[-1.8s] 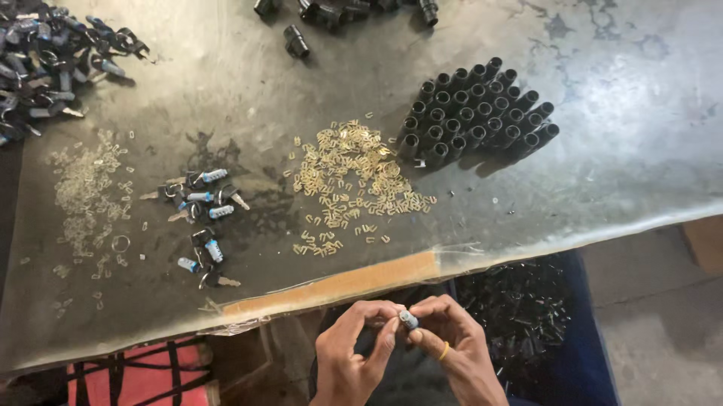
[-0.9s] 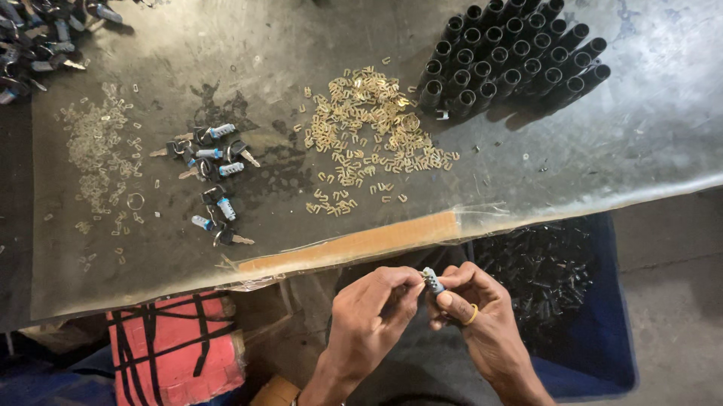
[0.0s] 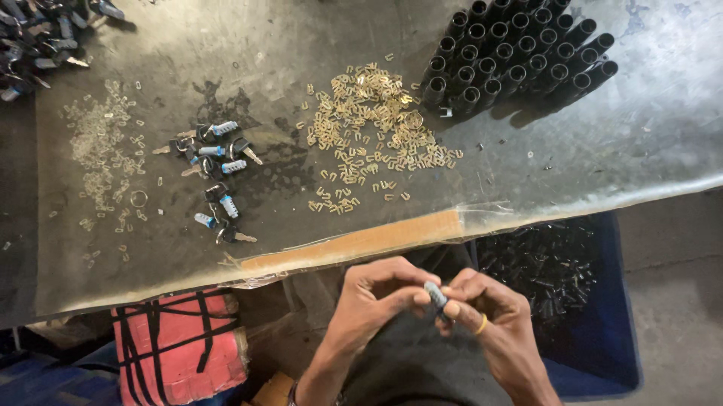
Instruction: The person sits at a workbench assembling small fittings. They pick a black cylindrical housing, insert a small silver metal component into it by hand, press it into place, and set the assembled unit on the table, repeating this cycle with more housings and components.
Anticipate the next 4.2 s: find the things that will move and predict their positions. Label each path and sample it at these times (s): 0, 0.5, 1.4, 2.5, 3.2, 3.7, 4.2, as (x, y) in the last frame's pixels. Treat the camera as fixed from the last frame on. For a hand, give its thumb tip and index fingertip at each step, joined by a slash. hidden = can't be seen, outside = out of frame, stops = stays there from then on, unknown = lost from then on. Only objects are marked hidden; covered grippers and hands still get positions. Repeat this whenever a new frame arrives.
silver lock cylinder with keys: (436, 297) (370, 297) (390, 246) (452, 255) hidden hidden hidden
silver lock cylinder with keys: (227, 204) (227, 204) (227, 204) (227, 204) (253, 168) (319, 201) (453, 260)
black cylindrical housing: (467, 103) (467, 103) (486, 240) (489, 268) hidden hidden hidden
left hand: (426, 293)/(431, 278) (367, 300)/(374, 287) (373, 252)/(406, 254) (448, 265)/(430, 270) (267, 159)/(252, 161) (332, 191)/(317, 180) (325, 200)/(342, 156)
right hand: (449, 308)/(449, 303) (464, 103)/(493, 75) (512, 225)/(464, 227) (483, 235)/(484, 234) (590, 254)/(599, 241) (439, 246)/(462, 193) (466, 258)/(442, 244)

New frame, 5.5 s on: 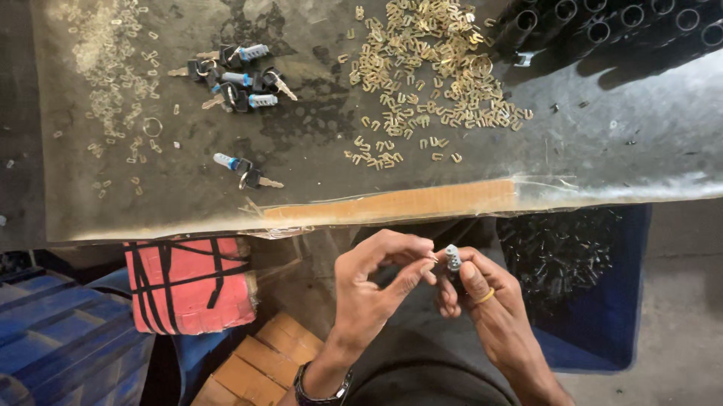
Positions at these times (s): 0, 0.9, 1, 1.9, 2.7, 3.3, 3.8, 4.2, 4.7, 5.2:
silver lock cylinder with keys: (453, 259) (452, 250) (454, 250) (405, 253) (433, 248) (467, 252) (480, 269) (485, 277) hidden hidden
silver lock cylinder with keys: (237, 167) (237, 167) (237, 167) (237, 167) (237, 167) (237, 167) (237, 167) (237, 167) (234, 122) (424, 231)
black cylindrical housing: (585, 42) (585, 42) (585, 42) (576, 19) (500, 234) (503, 253) (506, 274) (512, 279) hidden hidden
left hand: (426, 266)/(426, 250) (442, 251)/(439, 241) (441, 254)/(440, 235) (408, 255)/(411, 255) (408, 241)/(412, 278) (458, 258)/(440, 277) (463, 278)/(449, 277) (464, 281)/(450, 243) (231, 135)/(226, 121) (361, 177)/(332, 102)
right hand: (467, 265)/(437, 263) (465, 257)/(439, 259) (465, 257)/(441, 262) (567, 30)/(610, 9) (523, 240)/(491, 216) (514, 241)/(505, 236) (506, 250)/(511, 259) (526, 259)/(515, 276) (519, 233)/(523, 225) (424, 235)/(404, 232)

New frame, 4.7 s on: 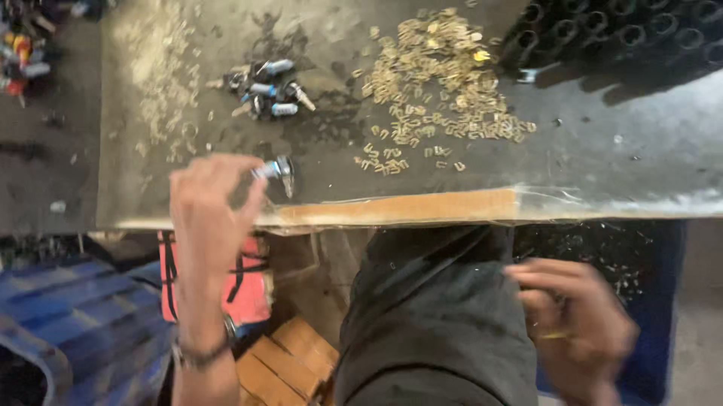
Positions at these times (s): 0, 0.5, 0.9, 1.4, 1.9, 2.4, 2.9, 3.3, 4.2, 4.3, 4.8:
silver lock cylinder with keys: (271, 170) (437, 270) (437, 259) (434, 254) (448, 241) (438, 243) (427, 251) (434, 253) (439, 254) (440, 271) (404, 279)
left hand: (268, 178)/(264, 167) (379, 219)/(356, 153) (374, 234)/(340, 169) (357, 235)/(354, 224) (391, 240)/(397, 243) (404, 250)/(408, 245) (398, 250)/(400, 245) (413, 258)/(409, 246) (422, 262)/(419, 251) (426, 274)/(425, 258) (401, 283)/(408, 275)
right hand: (529, 281)/(533, 273) (436, 275)/(420, 268) (445, 269)/(428, 263) (438, 265)/(426, 251) (452, 251)/(437, 232) (443, 255)/(431, 239) (434, 262)/(423, 256) (445, 263)/(428, 263) (449, 266)/(435, 265) (451, 277)/(440, 273) (680, 95)/(706, 99)

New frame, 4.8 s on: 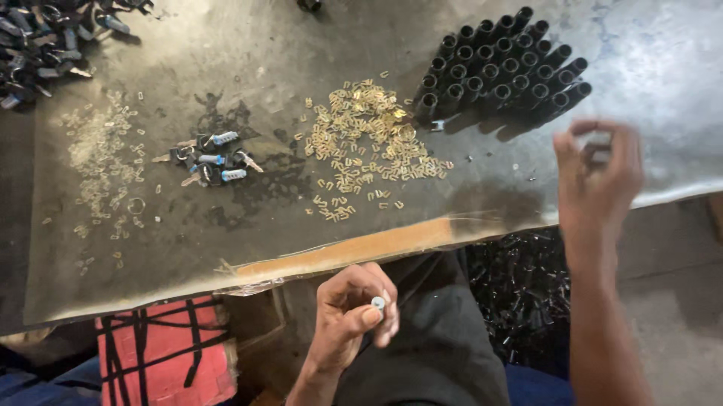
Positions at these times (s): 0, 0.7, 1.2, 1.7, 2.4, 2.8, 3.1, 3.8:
silver lock cylinder with keys: (377, 304) (396, 271) (421, 304) (438, 309) hidden hidden hidden hidden
silver lock cylinder with keys: (232, 175) (232, 175) (232, 175) (232, 175) (232, 175) (245, 190) (358, 265) (453, 283)
black cylindrical housing: (548, 109) (515, 256) (472, 306) (467, 307) (536, 305) hidden hidden hidden
left hand: (375, 310)/(381, 303) (379, 277)/(403, 257) (407, 310)/(420, 340) (427, 319)/(411, 326) (349, 259)/(356, 245) (251, 190)/(244, 180) (352, 273)/(338, 253) (410, 265)/(413, 249)
right hand: (556, 123)/(573, 125) (532, 264)/(513, 248) (493, 281)/(478, 287) (475, 286)/(471, 291) (545, 274)/(542, 290) (484, 279)/(478, 268) (385, 285)/(370, 259) (468, 294)/(434, 288)

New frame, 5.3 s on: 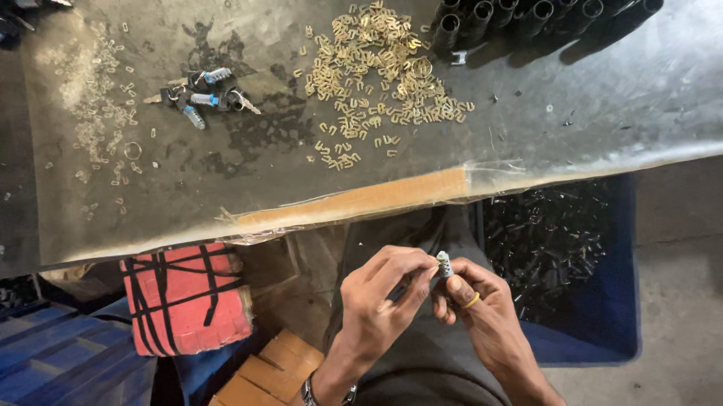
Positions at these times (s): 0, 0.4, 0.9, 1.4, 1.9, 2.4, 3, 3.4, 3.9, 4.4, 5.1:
silver lock cylinder with keys: (444, 265) (443, 267) (443, 266) (417, 279) (384, 264) (415, 292) (451, 299) (460, 302) hidden hidden hidden
silver lock cylinder with keys: (204, 99) (204, 99) (204, 99) (204, 99) (204, 99) (204, 99) (204, 99) (204, 99) (204, 99) (221, 94) (303, 181)
black cylindrical housing: (628, 20) (628, 20) (628, 20) (628, 20) (677, 78) (604, 246) (498, 303) (496, 302) (521, 288) hidden hidden
left hand: (429, 270)/(427, 260) (425, 273)/(422, 265) (425, 273)/(423, 264) (414, 288)/(422, 280) (387, 268)/(400, 259) (397, 285)/(435, 262) (432, 298)/(443, 326) (450, 306)/(430, 311) (442, 304)/(441, 282) (243, 117)/(232, 86) (301, 186)/(286, 159)
right hand: (452, 279)/(434, 281) (447, 282)/(437, 275) (447, 281)/(439, 275) (604, 157)/(580, 166) (655, 61)/(700, 48) (619, 271)/(612, 226) (525, 300)/(509, 279) (499, 285)/(498, 284) (526, 274)/(528, 269) unknown

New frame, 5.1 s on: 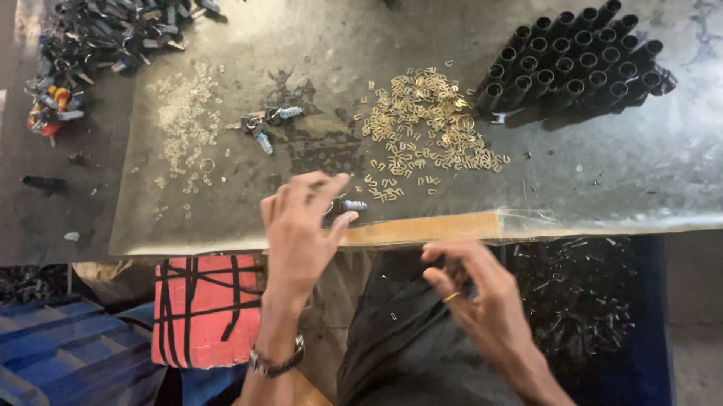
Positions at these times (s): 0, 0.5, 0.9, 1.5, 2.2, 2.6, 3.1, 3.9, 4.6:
silver lock cylinder with keys: (351, 205) (466, 308) (463, 331) (444, 325) (452, 314) (455, 315) (455, 317) (454, 314) (415, 295)
left hand: (347, 211)/(338, 186) (436, 248)/(423, 208) (419, 263)/(419, 251) (417, 299)/(419, 290) (434, 312)/(432, 302) (440, 315)/(435, 307) (439, 318)/(435, 308) (444, 318)/(439, 305) (411, 296)/(416, 296)
right hand: (429, 272)/(433, 250) (477, 272)/(449, 265) (489, 282)/(441, 271) (437, 338)/(424, 309) (455, 328)/(448, 310) (448, 337)/(454, 310) (449, 335)/(452, 311) (454, 332)/(454, 314) (653, 132)/(699, 79)

